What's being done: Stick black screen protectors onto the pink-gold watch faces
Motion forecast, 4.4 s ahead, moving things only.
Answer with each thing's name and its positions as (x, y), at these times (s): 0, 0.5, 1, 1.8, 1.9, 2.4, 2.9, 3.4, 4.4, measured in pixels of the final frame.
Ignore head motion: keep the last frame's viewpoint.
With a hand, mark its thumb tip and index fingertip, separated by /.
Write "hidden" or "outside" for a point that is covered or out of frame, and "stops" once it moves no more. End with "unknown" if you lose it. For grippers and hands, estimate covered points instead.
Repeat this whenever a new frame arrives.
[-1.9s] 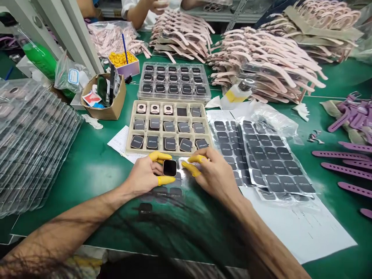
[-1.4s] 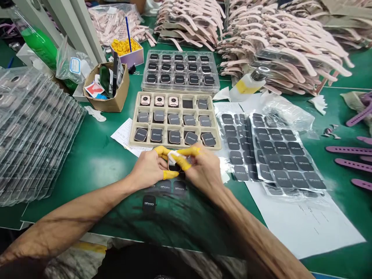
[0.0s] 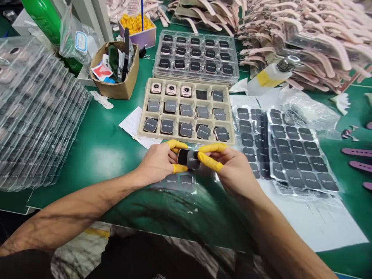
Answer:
pink-gold watch face: (184, 157) (187, 160) (187, 159) (188, 160) (188, 160) (186, 158) (184, 154) (202, 90) (202, 90)
pink-gold watch face: (186, 91) (186, 91) (186, 91) (186, 91) (186, 91) (186, 91) (186, 91) (188, 108) (193, 161)
black screen protector: (193, 160) (188, 159) (188, 159) (188, 160) (188, 160) (186, 158) (184, 154) (202, 90) (202, 90)
left hand: (187, 171)/(187, 151) (190, 173)/(186, 156) (188, 172)/(189, 153) (188, 172)/(189, 154) (188, 172)/(189, 154) (190, 172)/(187, 153) (195, 171)/(183, 148) (204, 93)/(200, 79) (220, 168)/(200, 156)
right hand: (197, 162)/(200, 156) (189, 159)/(194, 155) (189, 157)/(193, 155) (189, 158)/(193, 155) (189, 158)/(193, 155) (190, 172)/(190, 155) (197, 163)/(195, 149) (179, 177)/(173, 163) (213, 164)/(212, 166)

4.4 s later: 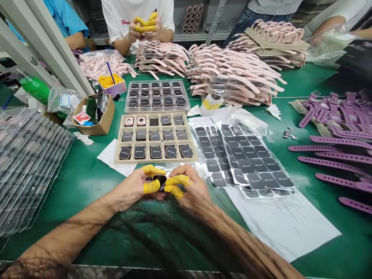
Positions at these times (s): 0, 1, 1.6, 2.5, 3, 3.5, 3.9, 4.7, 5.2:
pink-gold watch face: (160, 182) (155, 183) (151, 171) (160, 181) (161, 178) (146, 153) (153, 122) stops
pink-gold watch face: (141, 121) (141, 121) (141, 121) (141, 121) (141, 121) (141, 121) (145, 135) (155, 179) (157, 177)
clear sheet of black screen protectors: (152, 203) hidden (146, 195) hidden hidden (154, 197) stops
black screen protector: hidden hidden hidden (160, 181) (161, 178) (146, 153) (153, 122) stops
left hand: (168, 186)/(164, 176) (163, 193)/(164, 176) (159, 183)/(155, 169) (165, 193)/(166, 172) (165, 190)/(163, 172) (158, 159)/(149, 143) (148, 125)/(147, 117) (170, 193)/(164, 178) (163, 177)/(159, 170)
right hand: (173, 182)/(170, 184) (165, 172)/(164, 173) (164, 186)/(163, 185) (157, 179)/(165, 174) (163, 178)/(170, 163) (151, 197)/(142, 182) (151, 197)/(141, 183) (164, 188)/(156, 181) (175, 183)/(180, 181)

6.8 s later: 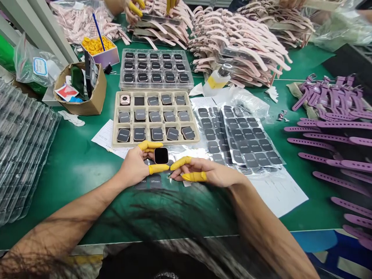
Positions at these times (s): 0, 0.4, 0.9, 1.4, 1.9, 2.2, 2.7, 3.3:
pink-gold watch face: (161, 156) (163, 157) (154, 161) (160, 156) (154, 148) (154, 147) (163, 158) (164, 160)
white cleaning cloth: (185, 175) (188, 167) (160, 164) (188, 156) stops
clear sheet of black screen protectors: (156, 180) (156, 180) (156, 180) (156, 180) (156, 180) (148, 177) (154, 177) (154, 177)
black screen protector: hidden hidden hidden hidden hidden (155, 177) (164, 158) (164, 160)
left hand: (171, 171)/(163, 148) (171, 170)/(163, 149) (169, 172)/(164, 154) (169, 168)/(159, 150) (161, 161)/(154, 145) (161, 161)/(153, 145) (166, 169)/(162, 150) (165, 171)/(163, 153)
right hand: (187, 177)/(178, 172) (198, 146)/(202, 148) (170, 161)/(167, 162) (183, 161)/(179, 154) (157, 178)/(156, 170) (159, 174)/(155, 176) (161, 156)/(167, 151) (161, 157)/(166, 153)

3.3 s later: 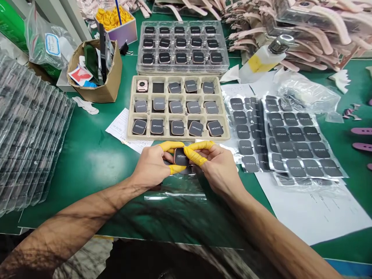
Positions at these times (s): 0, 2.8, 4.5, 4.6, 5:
pink-gold watch face: (181, 157) (157, 88) stops
pink-gold watch face: (142, 85) (140, 82) (175, 150) (175, 153) (177, 158)
white cleaning cloth: (212, 152) (212, 152) (203, 152) (200, 153) (182, 161)
black screen protector: (181, 157) (157, 88) stops
left hand: (183, 169)/(182, 149) (144, 89)/(144, 78) (189, 167)/(172, 140) (188, 172)/(175, 144) (186, 177)/(178, 150)
right hand: (182, 155)/(187, 150) (170, 175)/(159, 163) (213, 156)/(207, 149) unknown

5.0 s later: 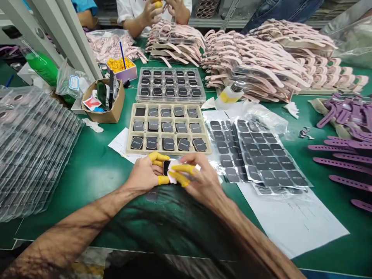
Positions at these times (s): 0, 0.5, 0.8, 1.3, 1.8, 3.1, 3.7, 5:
pink-gold watch face: (168, 168) (169, 166) (165, 161) (162, 161) (171, 168) (172, 168) (170, 167) (170, 166)
white cleaning cloth: (174, 171) (187, 163) (188, 147) stops
clear sheet of black screen protectors: (163, 191) (163, 191) (163, 191) (161, 197) (170, 203) stops
left hand: (176, 185)/(170, 162) (176, 184)/(166, 161) (174, 178)/(163, 157) (174, 180)/(162, 156) (175, 182)/(171, 162) (175, 181)/(172, 165) (176, 180)/(169, 162) (179, 183)/(170, 160)
right hand: (171, 167)/(169, 165) (178, 160)/(179, 160) (174, 174)/(174, 164) (159, 186)/(158, 185) (183, 195)/(179, 198) (174, 166)/(180, 157) (170, 169)/(177, 163) (176, 174)/(168, 157)

